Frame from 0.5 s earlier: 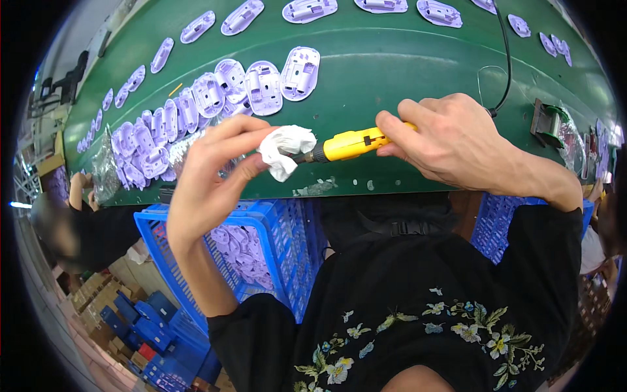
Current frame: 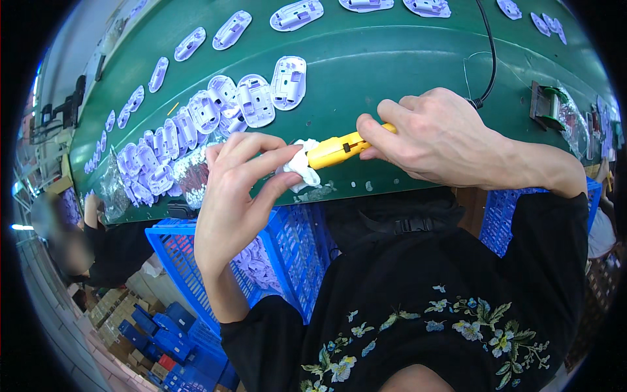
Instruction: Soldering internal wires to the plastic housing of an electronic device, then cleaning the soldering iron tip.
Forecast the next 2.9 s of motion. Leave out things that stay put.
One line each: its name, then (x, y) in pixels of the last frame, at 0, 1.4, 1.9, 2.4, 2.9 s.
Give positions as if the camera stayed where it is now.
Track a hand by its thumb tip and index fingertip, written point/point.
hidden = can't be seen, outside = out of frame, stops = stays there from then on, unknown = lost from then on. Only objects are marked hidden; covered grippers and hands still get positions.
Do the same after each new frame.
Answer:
left hand: (293, 177)/(297, 149) (284, 179)/(283, 158) (273, 182)/(279, 152) (271, 181)/(274, 155) (275, 177)/(282, 153)
right hand: (380, 150)/(382, 125) (372, 150)/(380, 131) (367, 157)/(384, 135) (366, 154)/(376, 131) (370, 150)/(378, 125)

